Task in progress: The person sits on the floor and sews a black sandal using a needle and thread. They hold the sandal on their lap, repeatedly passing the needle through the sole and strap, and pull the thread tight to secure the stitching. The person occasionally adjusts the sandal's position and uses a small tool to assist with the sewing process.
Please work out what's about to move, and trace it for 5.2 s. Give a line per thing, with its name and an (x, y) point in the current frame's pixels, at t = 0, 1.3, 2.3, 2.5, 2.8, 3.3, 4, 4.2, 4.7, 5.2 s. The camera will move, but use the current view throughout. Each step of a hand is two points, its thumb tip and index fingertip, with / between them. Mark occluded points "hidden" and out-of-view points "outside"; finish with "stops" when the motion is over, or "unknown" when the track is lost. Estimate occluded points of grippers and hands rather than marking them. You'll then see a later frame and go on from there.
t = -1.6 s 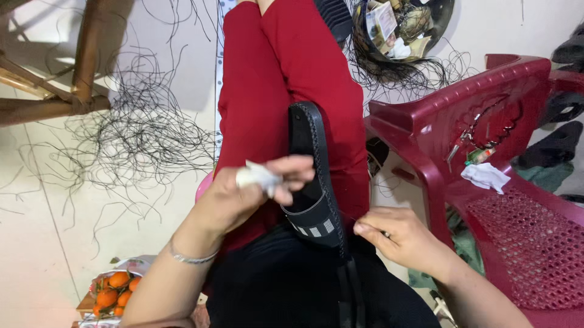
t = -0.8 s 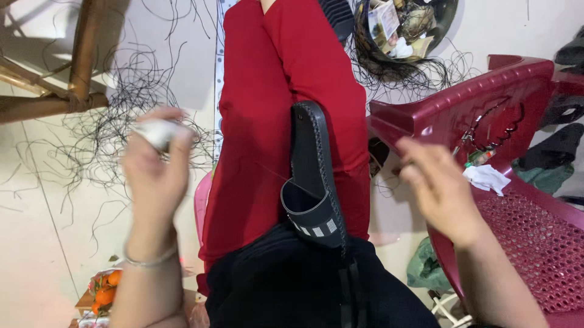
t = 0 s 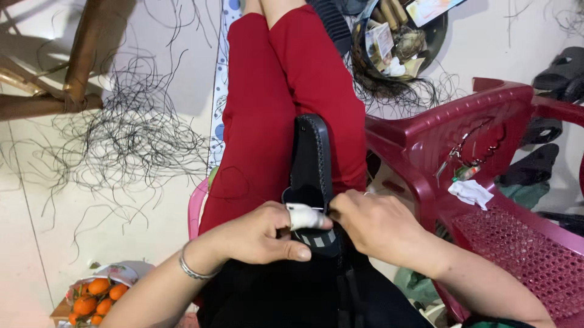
wooden-handled sewing awl: (330, 214) hidden hidden hidden hidden (381, 221) (372, 206) (370, 202) (369, 204) (329, 209)
black sewing thread: (235, 187) (294, 206) (349, 207) (289, 199) (309, 205) (307, 202) (303, 197) (305, 190) (244, 187) (244, 187)
left hand: (310, 257)/(331, 225) (277, 192)/(278, 172) (269, 194)/(271, 183) (157, 168)/(155, 154) (287, 207)/(281, 204) (263, 181)/(298, 205) (276, 198)/(271, 207) (311, 228)/(299, 242) (311, 294)/(293, 272) (305, 313)/(324, 276)
right hand: (341, 217)/(340, 208) (379, 216)/(366, 214) (373, 191)/(370, 189) (546, 152)/(549, 158) (379, 188)/(382, 169) (358, 214)/(345, 228) (379, 211)/(353, 189) (365, 217)/(341, 203) (381, 216)/(342, 202) (339, 214)/(331, 207)

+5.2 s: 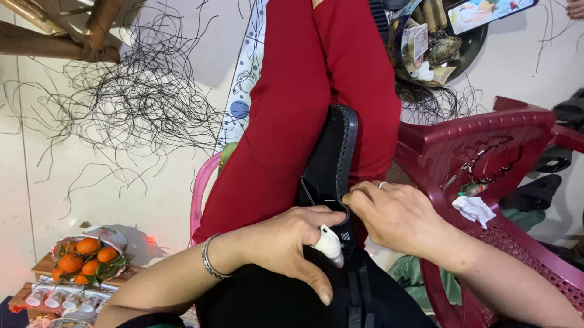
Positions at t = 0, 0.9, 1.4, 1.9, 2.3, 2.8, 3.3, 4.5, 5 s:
black slide sandal with striped strap: (329, 179) (340, 180) (337, 181) (337, 181) (337, 181) (339, 179) (339, 180) (343, 179) (351, 179)
wooden-handled sewing awl: (347, 201) (369, 200) (369, 199) (366, 198) (364, 197) (360, 199) (363, 201) hidden (424, 197)
black sewing thread: (265, 164) (326, 194) (307, 178) (302, 185) (325, 199) (338, 192) (338, 190) (357, 196) (385, 196)
left hand: (322, 299)/(340, 265) (331, 209)/(312, 198) (247, 125)/(247, 116) (226, 155)/(216, 155) (314, 203)/(300, 204) (341, 204)/(325, 200) (337, 194)/(328, 192) (334, 189)/(338, 172) (350, 200)/(340, 179)
right hand: (357, 207)/(349, 200) (364, 207)/(361, 191) (366, 204)/(362, 189) (364, 204)/(361, 190) (364, 204)/(361, 190) (362, 206)/(361, 196) (362, 207)/(359, 197) (423, 222)/(390, 201) (409, 194)/(402, 195)

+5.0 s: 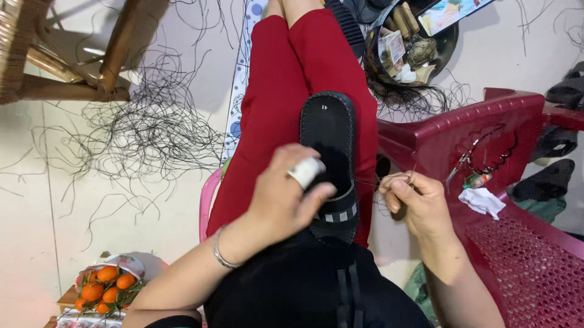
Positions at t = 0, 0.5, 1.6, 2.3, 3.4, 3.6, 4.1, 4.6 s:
black slide sandal with striped strap: (329, 168) (329, 168) (329, 166) (318, 165) (317, 162) (317, 161) (310, 160) (310, 160)
wooden-handled sewing awl: (408, 183) hidden (377, 193) (477, 168) (367, 192) (358, 197) (380, 204) (381, 180)
black sewing thread: (368, 184) (364, 178) (363, 186) (361, 171) (337, 174) (336, 181) (349, 175) (326, 180)
left hand: (330, 188)/(319, 169) (326, 153)/(316, 125) (360, 213)/(332, 182) (317, 176)/(290, 185) (319, 179)/(301, 194) (318, 188)/(317, 185) (222, 141)/(228, 153) (268, 197)/(246, 199)
right hand: (393, 182)/(388, 184) (379, 189)/(372, 178) (367, 176)/(363, 181) (462, 147)/(461, 154) (345, 187)/(338, 171) (339, 193)/(334, 172) (359, 199)/(353, 198) (362, 169)/(348, 188)

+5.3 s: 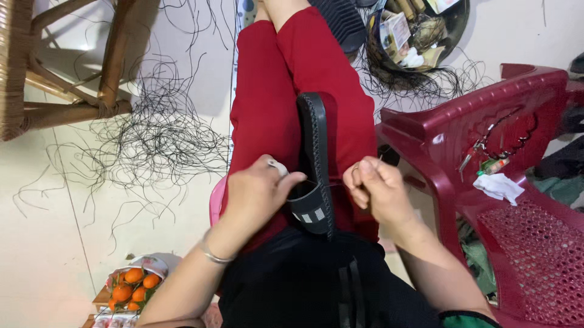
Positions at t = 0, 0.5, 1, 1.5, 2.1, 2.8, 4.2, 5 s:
black slide sandal with striped strap: (313, 167) (313, 167) (322, 168) (323, 166) (327, 166) (332, 171) (310, 172) (310, 172)
wooden-handled sewing awl: (377, 164) (401, 164) (356, 190) (364, 182) (345, 182) (422, 187) (371, 204) (392, 167)
black sewing thread: (336, 181) (277, 174) (279, 172) (278, 169) (320, 180) (355, 185) (313, 179) (300, 185)
left hand: (302, 180)/(281, 180) (216, 146)/(222, 151) (309, 211)/(303, 218) (325, 243)/(314, 235) (313, 182)/(299, 185) (316, 186)/(322, 167) (247, 162)/(279, 156) (241, 171)/(249, 177)
right hand: (366, 161)/(358, 183) (392, 173)/(393, 134) (358, 198)/(338, 188) (360, 193)/(343, 186) (348, 191)/(354, 184) (410, 193)/(385, 158) (355, 199)/(351, 177) (376, 191)/(370, 144)

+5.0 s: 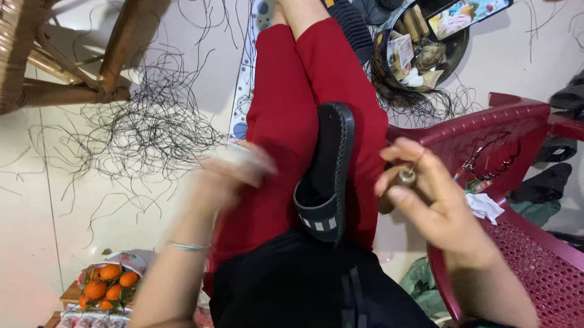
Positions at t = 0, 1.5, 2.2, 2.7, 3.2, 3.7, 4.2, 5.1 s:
wooden-handled sewing awl: (405, 176) (352, 189) (433, 195) (388, 210) (541, 159) (487, 168) (414, 180) (375, 177)
black sewing thread: (308, 186) hidden (360, 188) (328, 188) (323, 189) (306, 171) (321, 188) (282, 167)
left hand: (249, 167)/(256, 174) (333, 208)/(320, 209) (314, 178)/(321, 154) (313, 174)/(310, 156) (282, 211)/(263, 216) (173, 60)/(204, 82) (278, 195)/(274, 191) (342, 250)/(321, 242)
right hand: (387, 197)/(385, 152) (354, 192)/(349, 176) (414, 199)/(400, 167) (361, 209)/(346, 210) (519, 144)/(525, 133) (385, 184)/(368, 197) (398, 195)/(388, 173) (370, 189)/(355, 176)

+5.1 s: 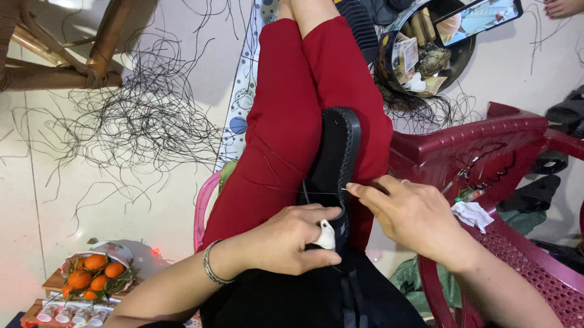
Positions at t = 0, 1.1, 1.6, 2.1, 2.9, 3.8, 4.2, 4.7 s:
wooden-handled sewing awl: (374, 188) (359, 191) (362, 193) (404, 200) (504, 159) (423, 182) (410, 192) (389, 185)
black sewing thread: (278, 173) (325, 189) (339, 186) (350, 195) (319, 191) (290, 153) (307, 177) (323, 184)
left hand: (337, 263)/(315, 252) (327, 216)/(306, 216) (337, 199)/(328, 197) (322, 162)/(326, 142) (295, 197)/(282, 198) (267, 115)/(248, 105) (138, 126)/(144, 131) (344, 242)/(326, 240)
right hand: (368, 199)/(353, 186) (360, 199)/(363, 191) (363, 199)/(362, 183) (380, 196)/(377, 202) (487, 142)/(480, 145) (416, 171)/(401, 188) (404, 197)/(396, 168) (382, 197)/(362, 187)

